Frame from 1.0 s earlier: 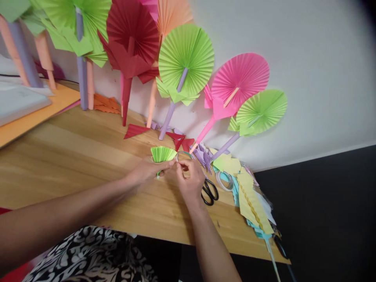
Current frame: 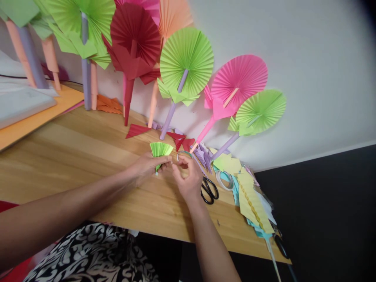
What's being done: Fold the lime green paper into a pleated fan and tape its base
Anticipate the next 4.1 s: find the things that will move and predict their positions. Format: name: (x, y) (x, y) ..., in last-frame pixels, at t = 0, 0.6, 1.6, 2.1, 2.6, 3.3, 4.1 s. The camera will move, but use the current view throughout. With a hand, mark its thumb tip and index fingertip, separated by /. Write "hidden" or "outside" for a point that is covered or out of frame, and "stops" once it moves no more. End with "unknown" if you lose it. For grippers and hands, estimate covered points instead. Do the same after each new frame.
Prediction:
small lime green pleated paper fan: (161, 150) (165, 155) (165, 158) stops
left hand: (174, 157)/(169, 161) (173, 163)/(167, 169) (173, 165)/(167, 170) (171, 165)/(168, 170) (173, 164)/(168, 170) (171, 164)/(168, 169) (171, 164)/(169, 166)
right hand: (175, 164)/(178, 157) (186, 160)/(183, 158) (181, 163)/(176, 164) (177, 164)/(173, 166) (176, 164)/(172, 165) (175, 165)/(170, 166) (184, 161)/(183, 153)

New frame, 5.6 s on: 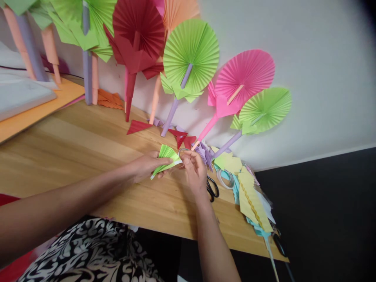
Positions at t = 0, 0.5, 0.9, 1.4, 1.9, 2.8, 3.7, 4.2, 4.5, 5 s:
small lime green pleated paper fan: (167, 157) (168, 154) (168, 158) (168, 159) (182, 168) (185, 159) (171, 155) (168, 149) stops
left hand: (175, 161)/(170, 166) (176, 161)/(173, 160) (177, 161)/(174, 164) (174, 160)/(173, 164) (171, 161)/(179, 159) (172, 159)/(172, 158) (175, 164)/(168, 167) (174, 157)/(167, 164) (176, 160)/(164, 165) (173, 160)/(162, 164)
right hand: (184, 158)/(183, 154) (179, 162)/(177, 154) (179, 160)/(179, 167) (179, 160)/(179, 166) (197, 159)/(194, 162) (199, 157)/(201, 145) (181, 159)/(182, 149) (183, 156)/(180, 155) (181, 158)/(180, 161) (179, 159)/(180, 161)

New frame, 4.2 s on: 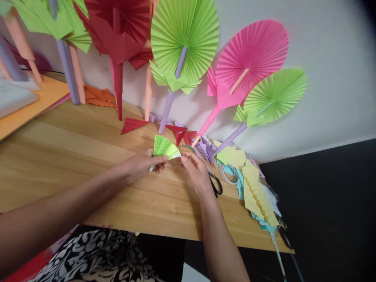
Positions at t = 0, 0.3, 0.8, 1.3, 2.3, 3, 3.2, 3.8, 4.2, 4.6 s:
small lime green pleated paper fan: (165, 149) (164, 150) (164, 152) (161, 148) (165, 153) stops
left hand: (171, 158)/(165, 164) (174, 161)/(161, 166) (171, 161)/(159, 166) (170, 156)/(160, 165) (170, 163)/(163, 167) (171, 164)/(164, 167) (171, 165)/(164, 168) (175, 166)/(164, 167) (172, 166)/(165, 167) (172, 163)/(164, 166)
right hand: (182, 155)/(179, 154) (179, 158)/(179, 161) (178, 159)/(178, 160) (177, 163)/(175, 166) (178, 161)/(178, 164) (178, 162)/(179, 166) (178, 162)/(179, 166) (177, 163)/(180, 160) (176, 165)/(178, 151) (176, 160)/(176, 163)

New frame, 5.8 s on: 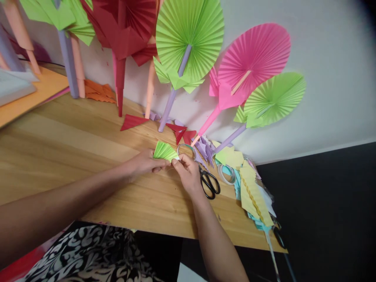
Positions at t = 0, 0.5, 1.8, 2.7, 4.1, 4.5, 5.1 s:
small lime green pleated paper fan: (164, 152) (164, 150) (171, 150) (167, 175) (162, 175) (162, 175) (153, 181)
left hand: (171, 163)/(163, 167) (173, 159)/(163, 165) (172, 155)/(168, 159) (168, 170)/(169, 166) (174, 165)/(168, 165) (168, 165)/(163, 164) (167, 167)/(163, 165)
right hand: (173, 159)/(174, 167) (182, 155)/(181, 159) (184, 155)/(180, 165) (215, 171)/(210, 169) (221, 161)/(220, 162) (202, 168)/(200, 167) (181, 160)/(173, 160)

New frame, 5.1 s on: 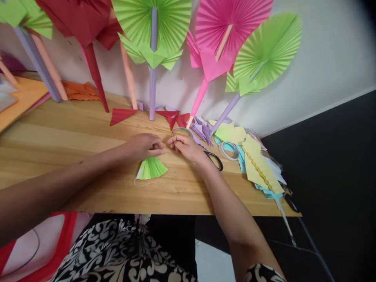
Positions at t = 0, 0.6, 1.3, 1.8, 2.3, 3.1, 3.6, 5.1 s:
small lime green pleated paper fan: (151, 168) (160, 149) (159, 159) (159, 157) (159, 160) (159, 160) (157, 159) (157, 163)
left hand: (162, 152)/(159, 152) (157, 151)/(151, 150) (161, 152)/(160, 155) (161, 148)/(159, 150) (159, 150)/(166, 145) (159, 148)/(164, 148) (159, 145)/(157, 149) (158, 151)/(164, 148)
right hand: (176, 144)/(168, 145) (167, 142)/(172, 156) (163, 148)/(165, 150) (164, 149)/(166, 150) (163, 148)/(166, 152) (165, 148)/(167, 151) (164, 149)/(167, 154) (166, 146)/(167, 151)

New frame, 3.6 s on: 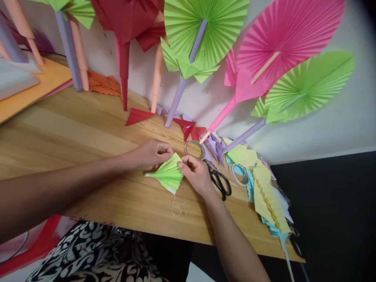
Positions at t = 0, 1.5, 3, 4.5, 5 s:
small lime green pleated paper fan: (169, 173) (167, 177) (188, 138) stops
left hand: (173, 158)/(169, 162) (171, 164)/(176, 161) (175, 146)/(169, 143) (176, 148)/(168, 142) (174, 146)/(166, 141)
right hand: (177, 164)/(179, 168) (180, 160)/(179, 165) (199, 150)/(195, 162) (193, 152)/(197, 166) (195, 151)/(197, 164)

